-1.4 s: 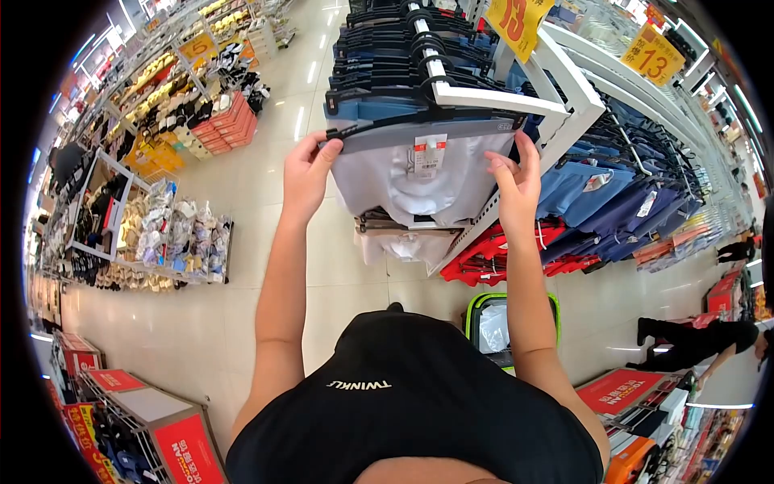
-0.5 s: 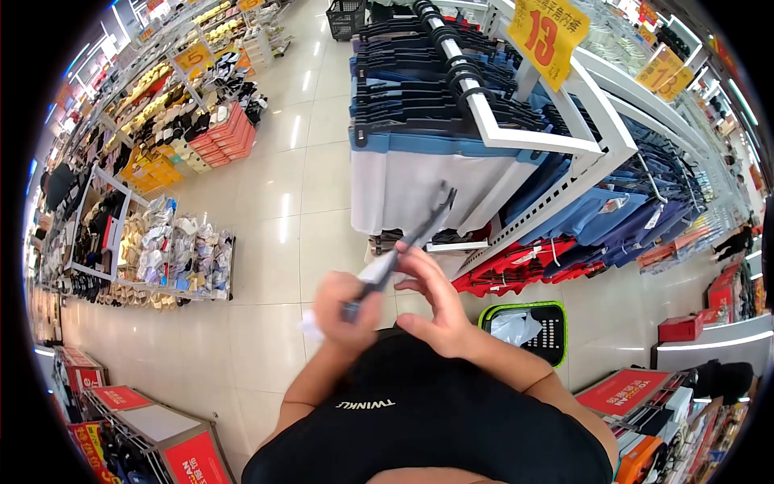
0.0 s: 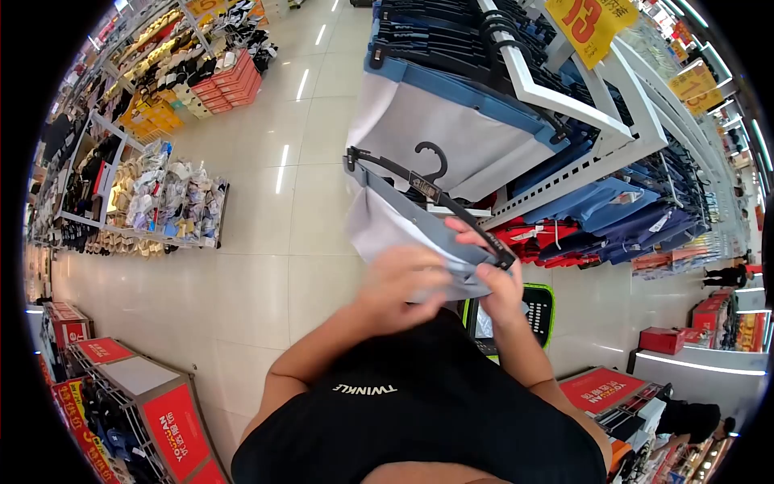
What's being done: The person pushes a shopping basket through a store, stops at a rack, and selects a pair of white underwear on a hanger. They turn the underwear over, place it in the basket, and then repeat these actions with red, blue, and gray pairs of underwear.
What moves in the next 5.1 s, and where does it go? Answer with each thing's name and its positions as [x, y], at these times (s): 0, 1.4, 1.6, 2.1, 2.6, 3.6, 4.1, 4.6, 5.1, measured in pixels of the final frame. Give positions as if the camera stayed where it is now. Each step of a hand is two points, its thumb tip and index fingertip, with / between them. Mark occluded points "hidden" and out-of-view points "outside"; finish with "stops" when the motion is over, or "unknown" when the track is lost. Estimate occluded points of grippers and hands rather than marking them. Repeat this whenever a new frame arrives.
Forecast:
white underwear with gray waistband on hanger: [414, 227] [462, 209] [468, 197] [472, 230] [438, 248] [463, 249] [464, 260] [477, 269] [464, 242]
left hand: [435, 293]/[441, 264] [443, 243]/[435, 231] [457, 222]/[445, 209] [542, 362]/[525, 291] [468, 342]/[471, 313] [442, 284]/[460, 266] [443, 295]/[450, 273] [449, 328]/[471, 289] [394, 254]/[422, 235]
right hand: [483, 272]/[460, 238] [632, 247]/[624, 217] [651, 247]/[644, 214] [540, 338]/[547, 319] [525, 348]/[540, 324] [609, 289]/[597, 266] [616, 292]/[606, 264] [626, 273]/[595, 253] [526, 277]/[505, 270]

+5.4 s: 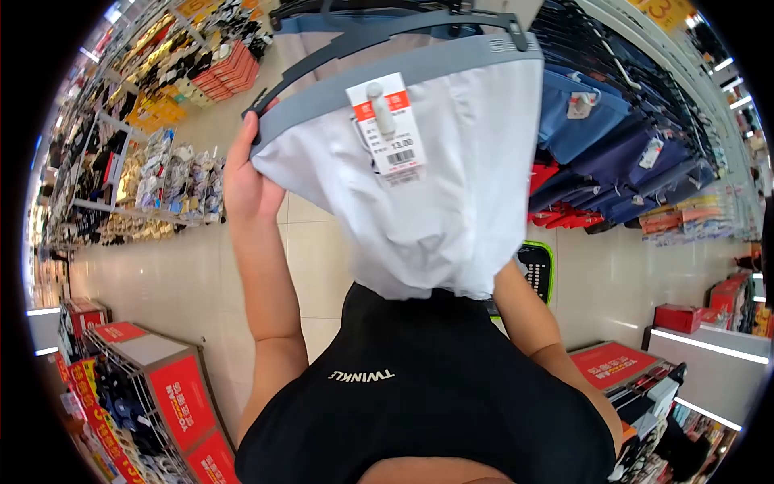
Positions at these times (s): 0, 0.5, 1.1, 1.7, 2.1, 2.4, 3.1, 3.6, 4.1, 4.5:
white underwear with gray waistband on hanger: [414, 157] [420, 213] [474, 265] [509, 278] [498, 276] stops
white underwear with beige waistband on hanger: [369, 169] [369, 169] [369, 169] [369, 169] [369, 169] [369, 169] [369, 169] [369, 169] [398, 178] [390, 180]
left hand: [244, 122]/[272, 103] [378, 185]/[385, 182] [501, 297]/[507, 287] [434, 302]/[430, 289] [377, 319]/[370, 319] [392, 312]/[389, 312] [388, 304]/[385, 304] [331, 180]/[314, 168] [345, 172]/[343, 166] [335, 168]/[335, 163]
right hand: [451, 207]/[435, 206] [489, 263]/[486, 258] [510, 279]/[497, 279] [538, 299]/[538, 297] [492, 303]/[496, 299] [484, 310]/[485, 313] [487, 314]/[487, 314] [472, 282]/[470, 283] [463, 308]/[461, 307] [452, 313]/[450, 315]

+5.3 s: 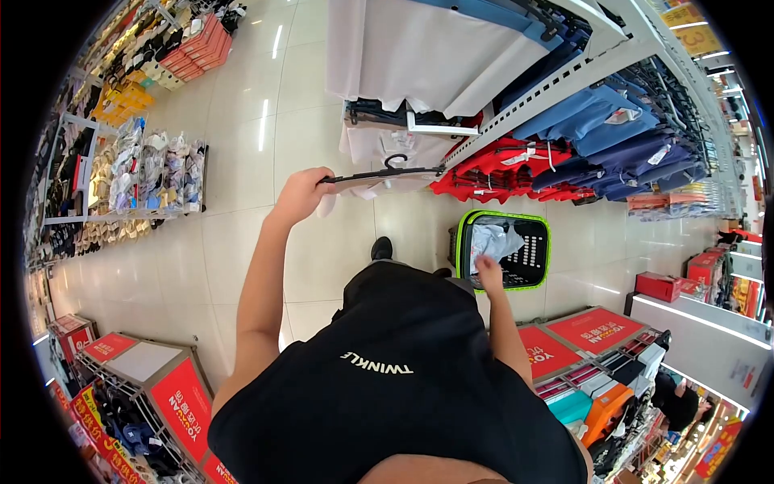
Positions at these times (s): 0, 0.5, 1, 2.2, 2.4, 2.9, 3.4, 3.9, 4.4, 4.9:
white underwear with beige waistband on hanger: [381, 183] [448, 192] [517, 192] [519, 209] [517, 200] [506, 205] [500, 205] [497, 212] [498, 235] [492, 259]
left hand: [330, 187]/[331, 181] [410, 166]/[412, 141] [518, 220]/[507, 186] [522, 294]/[518, 264] [551, 290]/[552, 264] [556, 306]/[566, 295] [549, 312]/[560, 297] [546, 315]/[557, 306] [495, 297]/[496, 293] [464, 275]/[459, 251]
right hand: [476, 261]/[477, 259] [571, 212]/[558, 203] [667, 242]/[654, 224] [652, 254]/[638, 240] [652, 245]/[637, 232] [644, 234]/[631, 223] [636, 232]/[621, 223] [628, 233]/[614, 225] [597, 249]/[585, 241] [585, 261]/[575, 254]

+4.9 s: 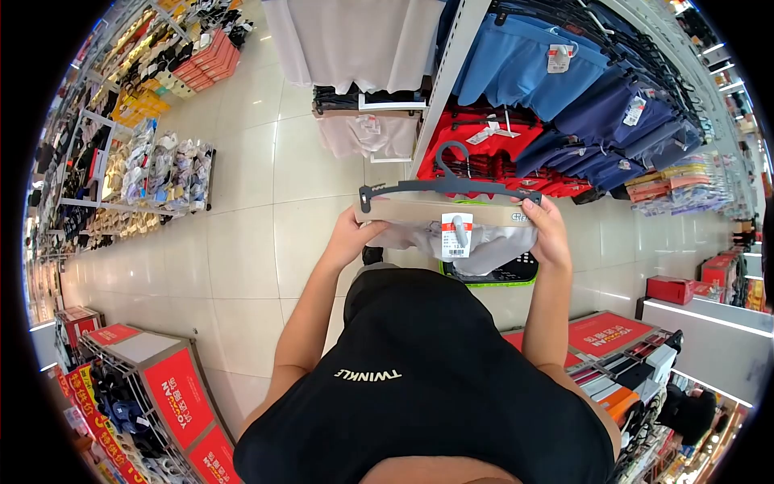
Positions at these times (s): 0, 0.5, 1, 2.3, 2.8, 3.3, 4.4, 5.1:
white underwear with beige waistband on hanger: [450, 230] [441, 212] [387, 191] [420, 192] [424, 190] [422, 195] [435, 185] [420, 216]
left hand: [386, 222]/[384, 201] [364, 191]/[374, 193] [393, 205]/[386, 206] [332, 144]/[345, 148] [328, 149]/[340, 156] [333, 154]/[345, 160] [436, 208]/[439, 207] [428, 228]/[428, 226]
right hand: [527, 201]/[517, 197] [525, 187]/[516, 181] [457, 215]/[460, 197] [527, 176]/[517, 166] [525, 171]/[512, 163] [522, 178]/[509, 169] [423, 234]/[435, 201] [462, 238]/[447, 237]

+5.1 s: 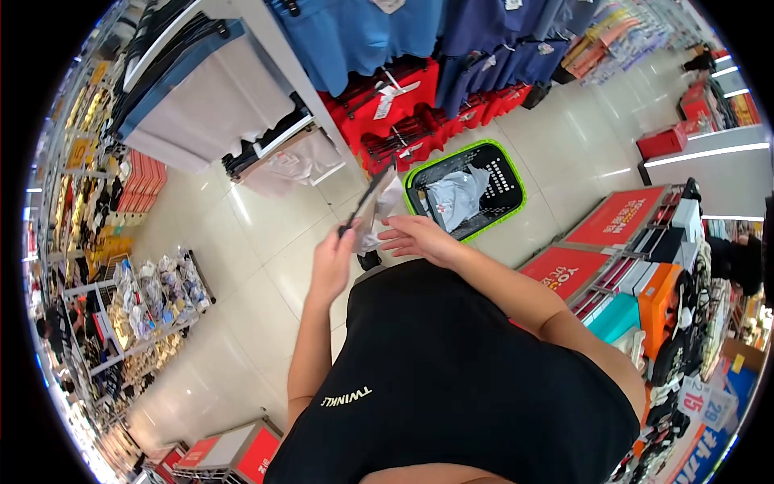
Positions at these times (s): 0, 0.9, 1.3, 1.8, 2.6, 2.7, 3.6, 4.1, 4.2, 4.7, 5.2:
white underwear with beige waistband on hanger: [377, 208] [478, 182] [468, 192] stops
red underwear on hanger: [387, 100] [387, 100] [387, 100] [387, 100] [387, 100] [387, 100] [392, 109] [419, 121] [427, 121] [493, 105] [514, 84]
left hand: [352, 232]/[356, 227] [364, 315]/[361, 318] [388, 326]/[385, 329] [388, 299]/[384, 302] [362, 160]/[350, 152] [358, 132]/[342, 124] [369, 123]/[359, 118] [379, 123]/[373, 122] [383, 128]/[378, 127] [432, 74]/[430, 73] [443, 49]/[425, 39]
right hand: [394, 220]/[384, 225] [491, 201]/[491, 201] [462, 246]/[463, 248] [498, 245]/[500, 244] [498, 220]/[495, 222] [499, 221]/[496, 224] [532, 186]/[529, 189] [514, 189]/[511, 191] [513, 187]/[510, 189] [581, 65]/[557, 58] [595, 50]/[583, 47]

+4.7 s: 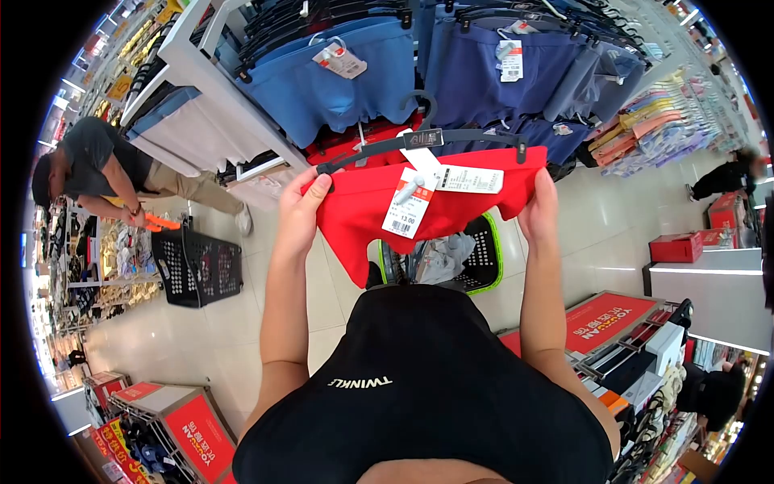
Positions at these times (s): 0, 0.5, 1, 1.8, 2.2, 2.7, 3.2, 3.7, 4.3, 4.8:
red underwear on hanger: [426, 200] [444, 184] [440, 169] [423, 158] [428, 152] [424, 157] [429, 170] [421, 190] [443, 165] [434, 165]
left hand: [326, 175]/[337, 168] [322, 157]/[320, 138] [402, 189]/[389, 161] [461, 202]/[470, 189] [455, 184]/[462, 182] [444, 200]/[447, 190] [372, 162]/[373, 141] [418, 173]/[417, 162] [427, 227]/[425, 220] [449, 195]/[431, 195]
right hand: [548, 170]/[522, 155] [558, 157]/[543, 150] [556, 156]/[542, 146] [541, 159]/[526, 150] [546, 161]/[532, 153] [545, 155]/[531, 142] [531, 164]/[521, 151] [501, 182]/[491, 169] [552, 168]/[542, 158] [524, 178]/[517, 163]

